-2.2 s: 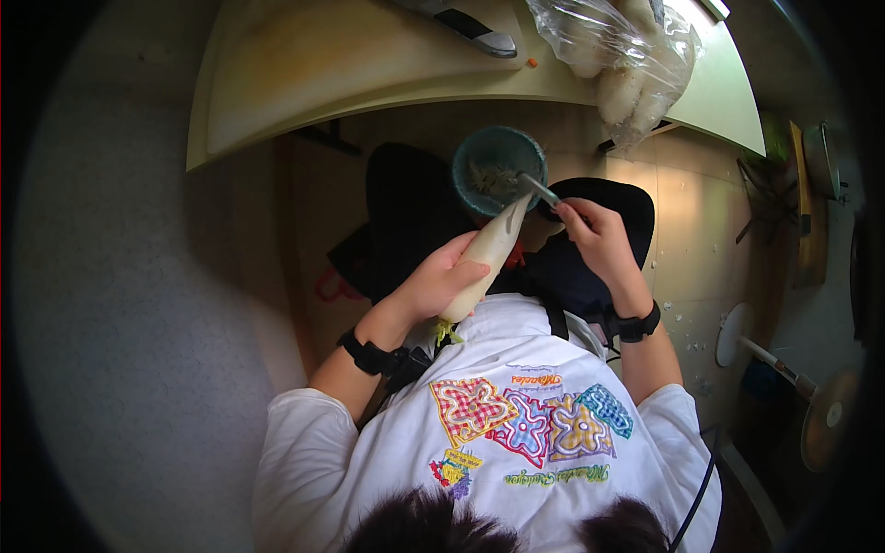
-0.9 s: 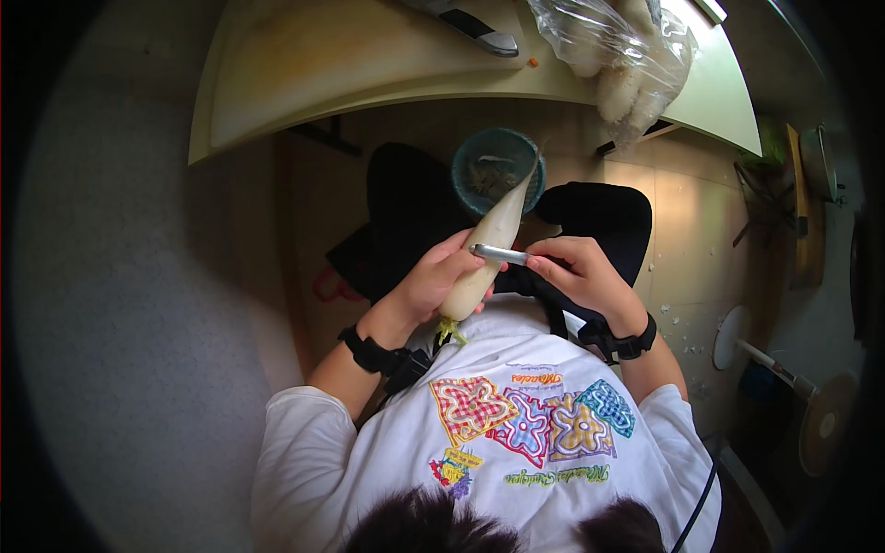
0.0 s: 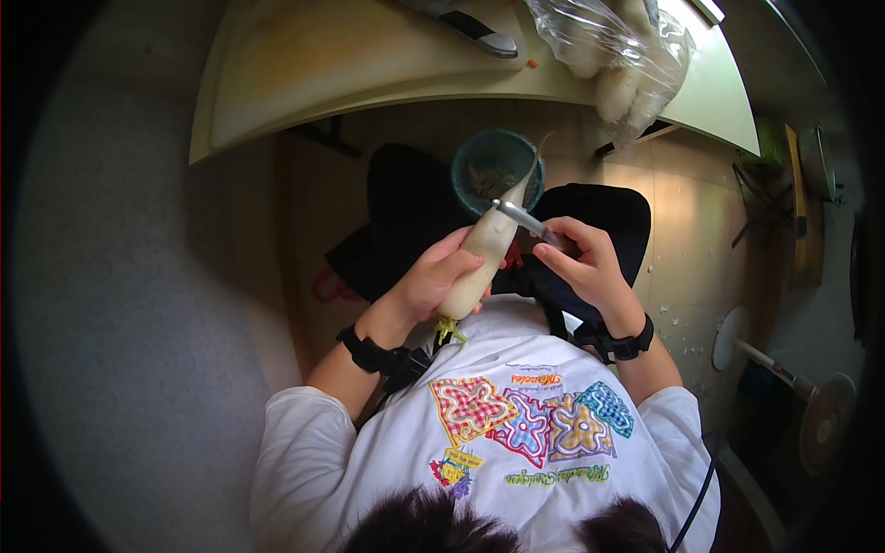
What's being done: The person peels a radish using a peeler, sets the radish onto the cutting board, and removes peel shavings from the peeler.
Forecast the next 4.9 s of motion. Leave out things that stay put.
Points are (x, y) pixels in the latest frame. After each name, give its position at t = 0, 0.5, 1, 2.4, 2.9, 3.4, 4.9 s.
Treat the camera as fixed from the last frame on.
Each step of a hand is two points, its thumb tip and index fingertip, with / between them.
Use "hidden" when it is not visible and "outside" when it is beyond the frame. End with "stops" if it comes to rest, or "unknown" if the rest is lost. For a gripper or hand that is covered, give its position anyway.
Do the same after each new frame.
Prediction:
white radish: (483, 253) (486, 261) (486, 256) (482, 232) (486, 235) (486, 235) (483, 244)
metal peeler with black handle: (535, 227) (528, 213) (546, 188) (521, 246) (513, 250) (515, 245) (543, 210)
left hand: (478, 256)/(497, 235) (486, 266)/(505, 244) (485, 262)/(502, 241) (480, 252)/(484, 208) (489, 258)/(487, 210) stops
right hand: (539, 250)/(536, 234) (525, 235)/(522, 227) (530, 217)/(540, 208) (526, 256)/(527, 250) (518, 258)/(518, 253) (520, 253)/(522, 248) (549, 218)/(548, 219)

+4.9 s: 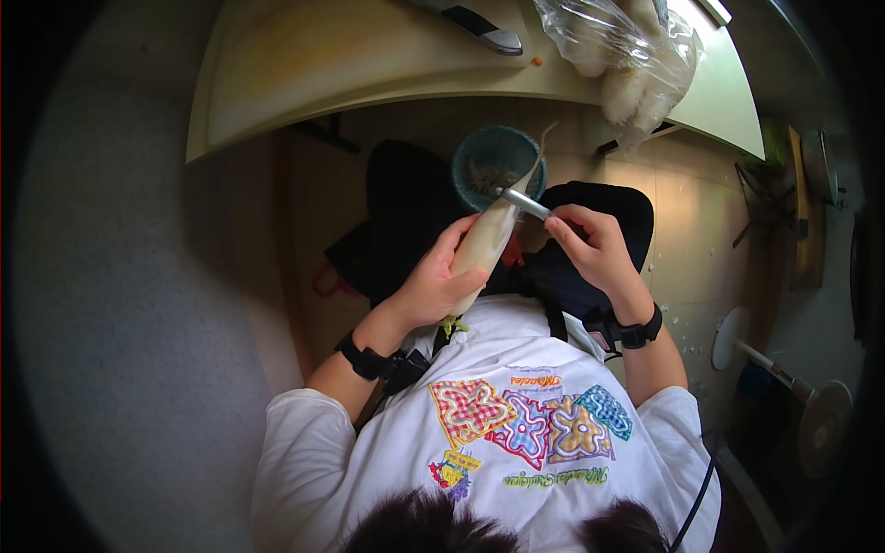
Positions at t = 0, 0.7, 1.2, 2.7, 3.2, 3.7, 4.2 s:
metal peeler with black handle: (543, 213) (585, 171) (568, 194) (513, 251) (512, 257) (520, 252) (519, 245)
right hand: (550, 222)/(549, 222) (591, 185)/(584, 194) (560, 219)/(566, 202) (521, 256)/(520, 253) (518, 263)/(517, 255) (528, 256)/(527, 252) (524, 254)/(524, 248)

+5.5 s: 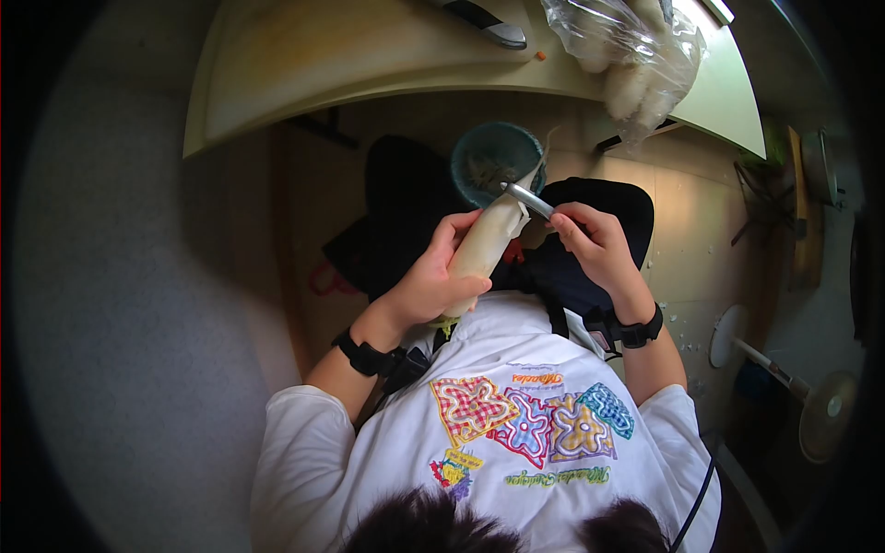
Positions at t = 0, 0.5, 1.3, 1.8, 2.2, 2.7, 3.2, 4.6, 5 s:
white radish: (481, 247) (482, 246) (480, 235) (486, 225) (487, 223) (485, 225) (483, 226) (482, 235) (482, 237)
metal peeler with black handle: (546, 212) (580, 176) (541, 211) (517, 243) (514, 251) (513, 248) (519, 234) (542, 199) (569, 166)
left hand: (490, 284)/(484, 215) (487, 287)/(482, 218) (491, 268)/(479, 206) (494, 256)/(489, 202) (497, 258)/(489, 197) (495, 257)/(486, 194) (491, 258)/(482, 199) (490, 270)/(487, 207) (486, 274)/(483, 212)
right hand: (553, 221)/(549, 222) (585, 189)/(578, 196) (549, 219)/(544, 225) (525, 250)/(525, 249) (521, 258)/(521, 252) (520, 256)/(523, 252) (526, 241)/(524, 237) (550, 205)/(547, 208) (574, 172)/(567, 184)

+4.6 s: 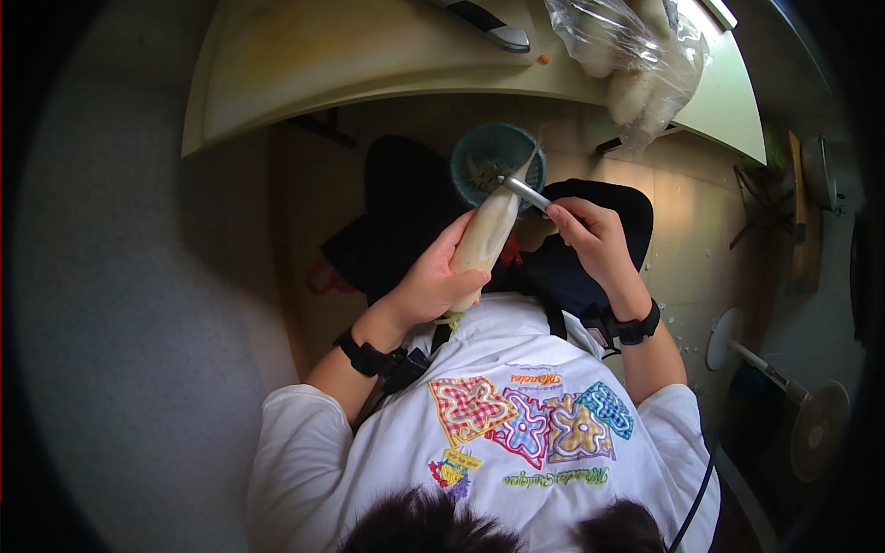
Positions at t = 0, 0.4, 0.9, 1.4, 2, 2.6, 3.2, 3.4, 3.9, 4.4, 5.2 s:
metal peeler with black handle: (543, 205) (570, 171) (565, 173) (565, 169) (561, 169) (508, 262) (518, 240) (517, 240) (530, 225) (537, 205) (575, 182)
left hand: (490, 276)/(487, 212) (486, 280)/(484, 217) (486, 283)/(485, 217) (481, 284)/(481, 215) (475, 279)/(474, 204) (486, 275)/(483, 200) (486, 278)/(484, 209) (484, 278)/(483, 210) (489, 286)/(489, 213) stops
right hand: (551, 211)/(548, 213) (576, 178)/(568, 189) (561, 190)/(555, 204) (549, 198)/(547, 197) (555, 191)/(564, 156) (514, 271)/(512, 263) (522, 250)/(520, 245) (522, 249)/(520, 245) (535, 237)/(532, 234) (542, 220)/(540, 219) (581, 198)/(570, 203)

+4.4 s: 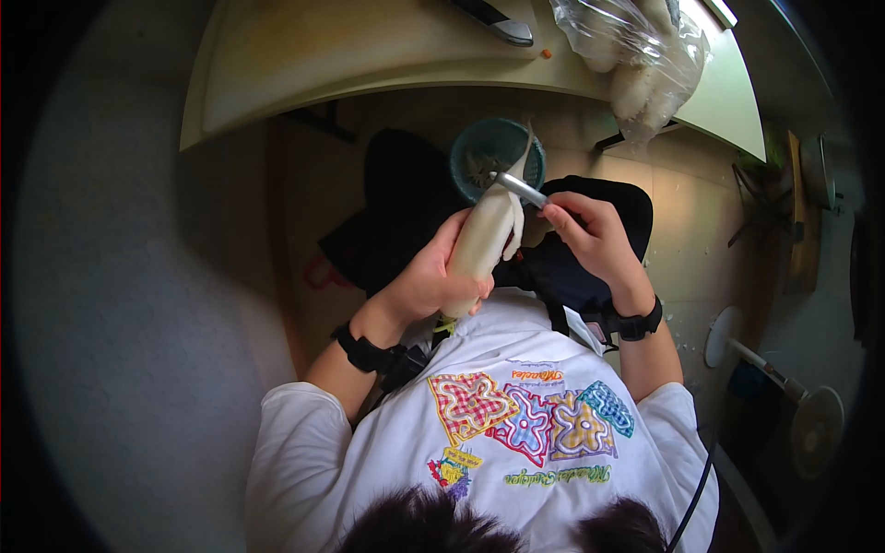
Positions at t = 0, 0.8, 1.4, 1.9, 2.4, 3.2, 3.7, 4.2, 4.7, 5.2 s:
white radish: (483, 239) (485, 235) (481, 224) (483, 225) (491, 225) (489, 237) (485, 224) (491, 219) (496, 229) (502, 242)
metal peeler with black handle: (539, 200) (577, 178) (514, 263) (513, 262) (510, 261) (555, 214) (526, 259) (530, 254) (538, 241) (560, 207)
left hand: (490, 290)/(490, 210) (488, 287)/(488, 207) (484, 277)/(477, 189) (489, 274)/(479, 190) (497, 280)/(483, 196) (492, 283)/(489, 204) (489, 267)/(490, 192) (491, 266)/(493, 191) (500, 273)/(500, 200) (505, 279)/(507, 204)
right hand: (544, 215)/(541, 215) (583, 194)/(572, 198) (520, 272)/(517, 265) (520, 272)/(518, 263) (517, 271)/(518, 262) (552, 255)/(567, 226) (542, 278)/(544, 252) (546, 270)/(545, 245) (554, 260)/(557, 233) (570, 232)/(576, 209)

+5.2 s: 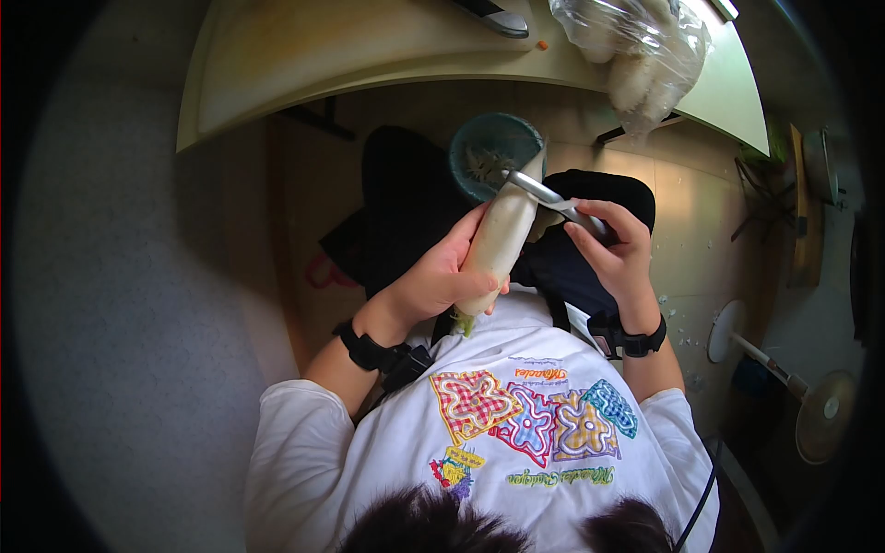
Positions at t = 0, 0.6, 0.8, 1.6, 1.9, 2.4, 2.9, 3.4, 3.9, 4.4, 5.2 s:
white radish: (498, 241) (502, 241) (498, 234) (488, 219) (489, 221) (490, 224) (490, 227) (495, 230) (490, 227) (486, 222) (506, 244)
metal peeler with black handle: (559, 203) (598, 173) (604, 169) (522, 256) (522, 258) (530, 243) (538, 230) (568, 190) (567, 187) (602, 172) (570, 193)
left hand: (500, 279)/(503, 201) (494, 295)/(507, 211) (499, 286)/(503, 203) (493, 272)/(499, 204) (493, 274)/(502, 206) (497, 280)/(501, 206) (497, 285)/(506, 211) (498, 290)/(506, 199) (495, 284)/(500, 194) (490, 282)/(486, 192) (501, 306)/(515, 215)
right hand: (569, 229)/(575, 206) (603, 193)/(604, 180) (618, 188)/(607, 184) (542, 280)/(542, 254) (540, 281)/(542, 255) (546, 263)/(548, 243) (554, 248)/(558, 228) (576, 215)/(582, 199) (579, 206)/(585, 193) (581, 211)/(591, 188) (554, 214)/(552, 204)

